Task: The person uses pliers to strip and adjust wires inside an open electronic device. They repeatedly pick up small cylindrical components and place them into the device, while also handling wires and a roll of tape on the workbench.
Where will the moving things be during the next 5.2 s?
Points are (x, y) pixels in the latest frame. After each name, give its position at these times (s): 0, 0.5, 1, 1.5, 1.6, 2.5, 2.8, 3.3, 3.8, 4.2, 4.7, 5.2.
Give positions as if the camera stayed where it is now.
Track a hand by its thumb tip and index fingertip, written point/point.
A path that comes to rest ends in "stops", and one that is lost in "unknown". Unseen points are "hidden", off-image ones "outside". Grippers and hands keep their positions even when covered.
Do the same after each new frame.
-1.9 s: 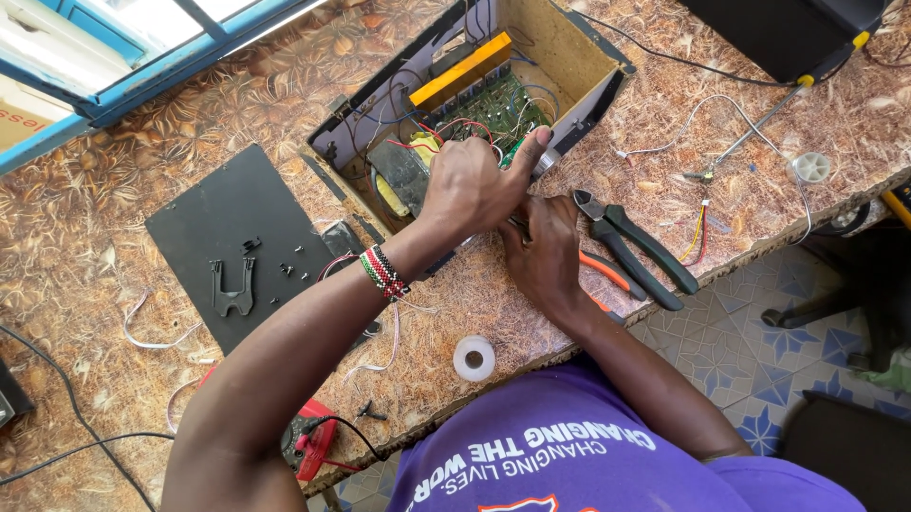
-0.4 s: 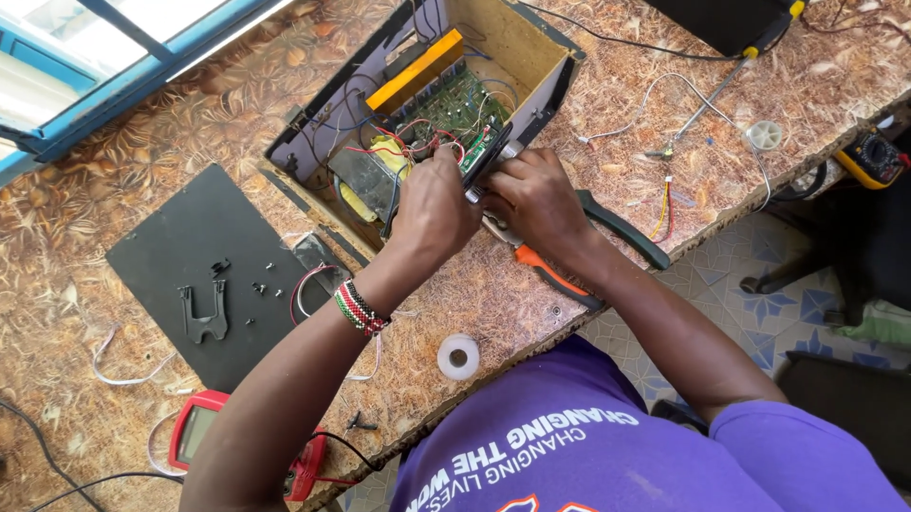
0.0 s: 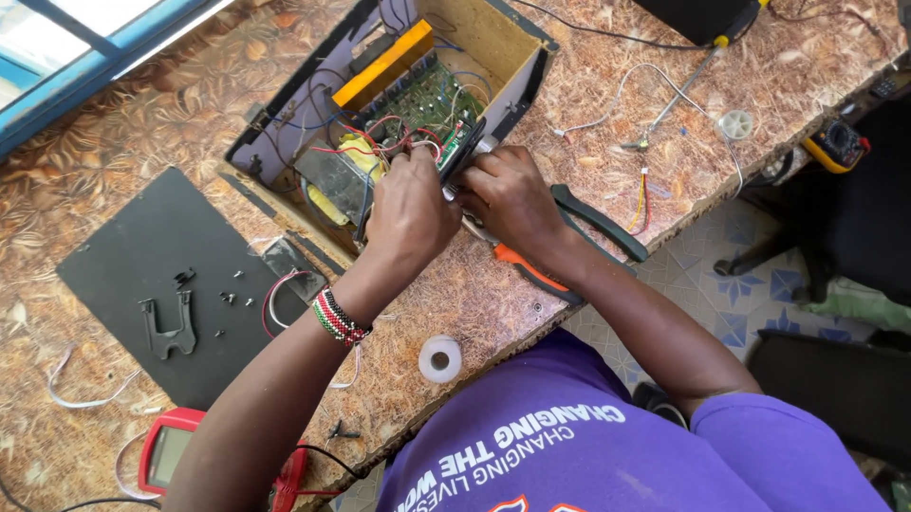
silver control knob: (736, 125) (736, 125) (771, 84) (536, 197) (531, 197) (537, 199) (531, 193) (556, 126) (531, 100) (527, 95) stops
left hand: (456, 210)/(424, 171) (452, 197)/(439, 162) (474, 180)/(430, 138) (521, 187)/(545, 167) (527, 185)/(554, 170) (540, 202)/(532, 186) (539, 193)/(533, 187) (502, 75)/(480, 61) (535, 74)/(500, 83) (520, 78)/(513, 77) (519, 80)/(512, 78) (539, 86)/(510, 77)
right hand: (446, 203)/(463, 188) (783, 135)/(754, 85) (758, 106)/(781, 65) (529, 223)/(550, 164) (526, 222)/(542, 169) (528, 230)/(551, 180) (518, 230)/(538, 173) (544, 155)/(574, 105) (527, 127)/(544, 79) (518, 123)/(537, 83) (516, 120)/(535, 83) (510, 114)/(530, 88)

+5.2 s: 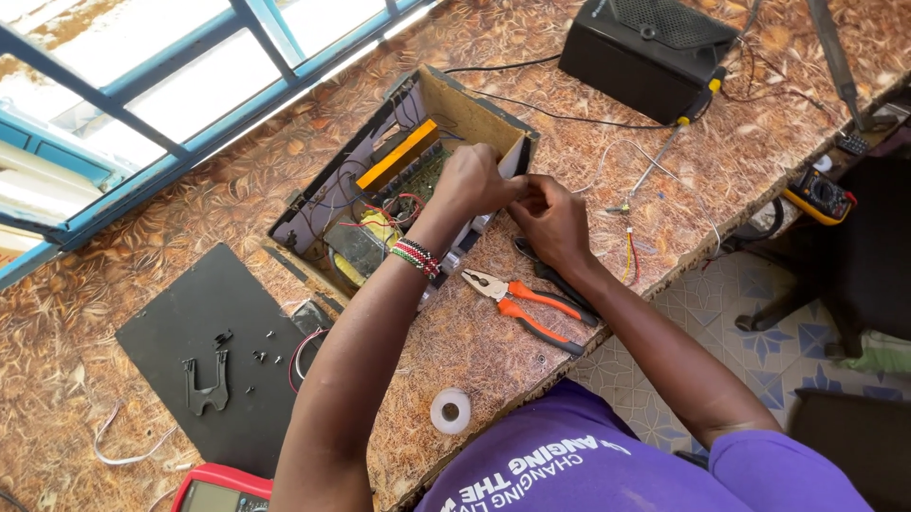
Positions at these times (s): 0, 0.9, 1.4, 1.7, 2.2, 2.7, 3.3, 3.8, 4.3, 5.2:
left hand: (525, 183)/(502, 176) (508, 175)/(500, 174) (508, 176)/(500, 175) (509, 176)/(498, 177) (521, 192)/(497, 175) (520, 165)/(503, 172) (519, 171)/(503, 174) (516, 170)/(501, 176) (521, 179)/(492, 188) (518, 171)/(489, 166)

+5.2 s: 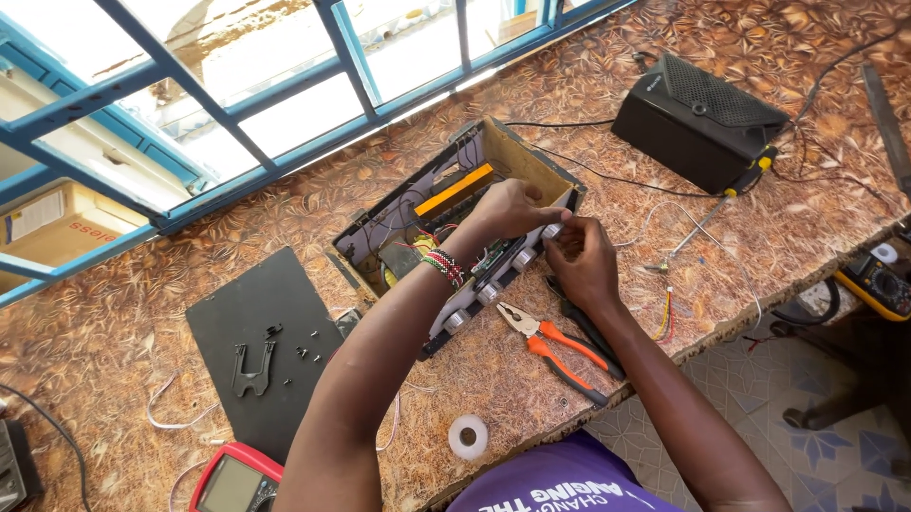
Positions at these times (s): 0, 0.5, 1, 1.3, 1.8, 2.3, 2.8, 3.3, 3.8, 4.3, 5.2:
silver control knob: (552, 230) (550, 234) (553, 244) (555, 249) (568, 254) (580, 258) (559, 296) (551, 299) (570, 299) (592, 314) (584, 324)
left hand: (571, 218)/(543, 211) (569, 226)/(539, 216) (576, 245)/(546, 207) (474, 382)/(478, 319) (580, 243)/(560, 216) (601, 225)/(555, 246) (598, 229)/(551, 237) (600, 220)/(555, 243) (545, 248)/(525, 242) (525, 276)/(528, 279) (533, 272)/(536, 273)
right hand: (545, 248)/(568, 228) (545, 245)/(563, 233) (534, 254)/(556, 236) (544, 268)/(568, 239) (546, 251)/(567, 237) (566, 259)/(576, 248) (528, 292)/(542, 278) (529, 297)/(551, 281) (533, 298)/(557, 263) (546, 305)/(570, 279) (541, 307)/(565, 284)

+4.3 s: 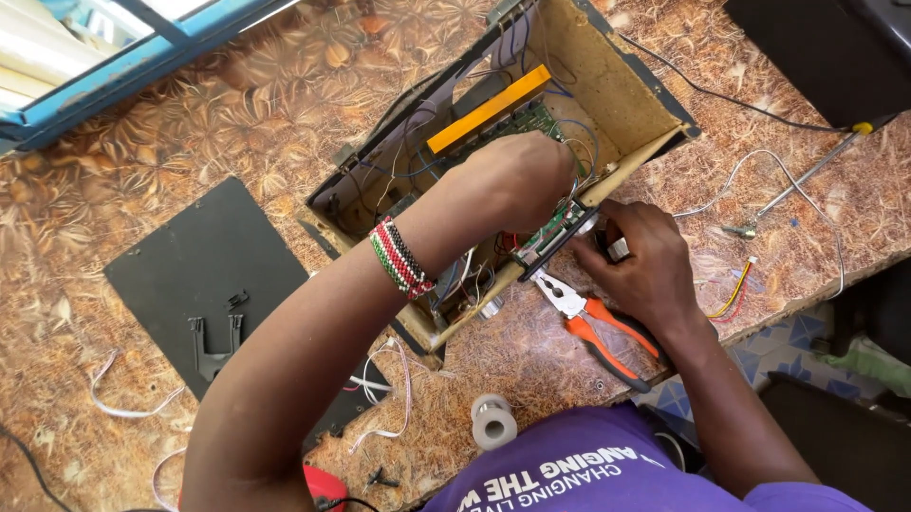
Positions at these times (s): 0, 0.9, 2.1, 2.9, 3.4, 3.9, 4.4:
silver control knob: (618, 249) (604, 256) (601, 242) (598, 238) (663, 250) (636, 241) (636, 241)
silver control knob: (587, 223) (587, 223) (587, 223) (595, 231) (650, 240) (730, 155) (730, 155)
orange-handled pliers: (585, 316) (585, 316) (585, 316) (585, 316) (585, 316) (620, 338) (614, 352)
left hand: (542, 199)/(545, 203) (554, 196)/(558, 197) (555, 184)/(560, 201) (548, 185)/(565, 207) (552, 195)/(559, 199) (527, 359)/(512, 299) (464, 462)/(448, 411)
right hand: (567, 242)/(601, 208) (559, 242)/(593, 213) (546, 240)/(592, 205) (571, 240)/(593, 221) (621, 239)/(644, 223) (503, 293)/(542, 259) (508, 295)/(541, 271)

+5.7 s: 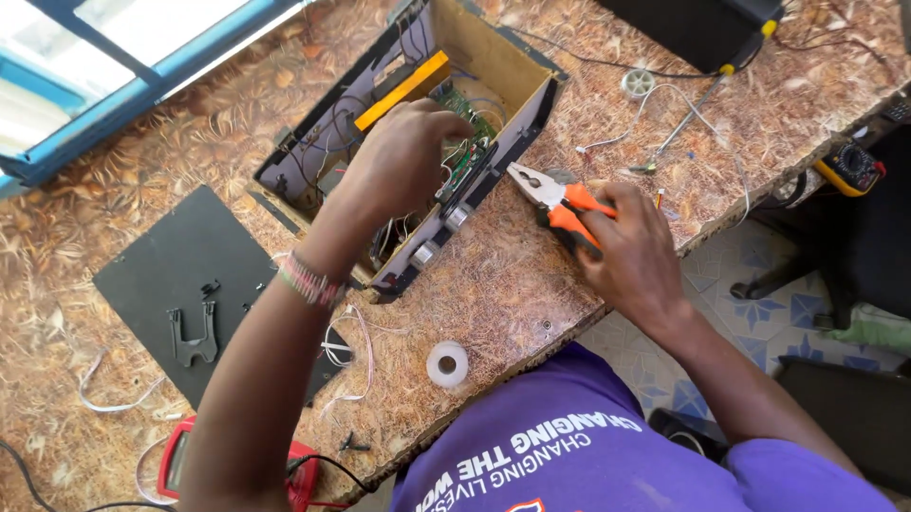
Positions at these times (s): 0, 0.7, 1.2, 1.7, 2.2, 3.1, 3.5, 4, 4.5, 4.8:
orange-handled pliers: (568, 206) (547, 188) (555, 191) (577, 237) (579, 202) (555, 206) stops
left hand: (444, 158)/(467, 138) (471, 140)/(492, 142) (478, 148)/(475, 148) (483, 142)/(488, 143) (488, 144)/(493, 142) (488, 145)/(487, 147) (488, 148)/(485, 151) (492, 149)/(494, 156) (487, 149)/(491, 153) (486, 143)/(484, 146)
right hand: (577, 245)/(584, 222) (579, 222)/(572, 201) (568, 221)/(573, 210) (592, 265)/(574, 269) (587, 234)/(592, 215) (560, 233)/(565, 222) (578, 218)/(572, 207) (570, 232)/(567, 234) (578, 222)/(568, 219) (564, 228)/(567, 209)

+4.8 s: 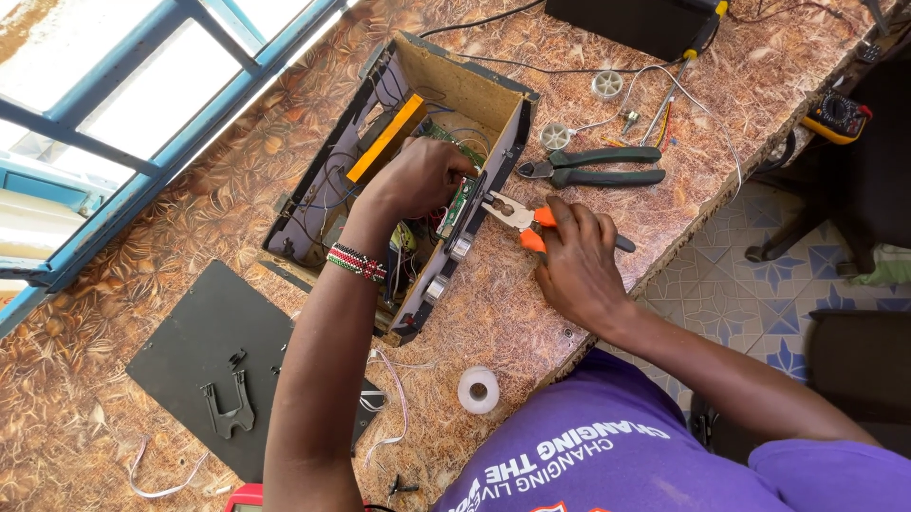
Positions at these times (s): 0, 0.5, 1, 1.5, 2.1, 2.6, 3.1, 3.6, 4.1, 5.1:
orange-handled pliers: (537, 228) (537, 220) (536, 226) (536, 231) (543, 231) (533, 219) (532, 221) (547, 218) (557, 188) (557, 183)
left hand: (457, 188)/(455, 192) (457, 192)/(453, 194) (460, 192)/(460, 196) (461, 192)/(459, 196) (426, 185)/(432, 188) (437, 177)/(438, 187) (435, 176)/(440, 191) (444, 190)/(448, 193) (476, 163)/(487, 157) (484, 166)/(490, 164)
right hand: (548, 257)/(548, 237) (557, 239)/(553, 232) (546, 258)/(549, 245) (549, 268)/(552, 273) (549, 262)/(566, 278) (543, 257)/(546, 231) (542, 251)/(549, 235) (558, 251)/(559, 231) (571, 219)/(573, 207) (564, 206)/(572, 201)

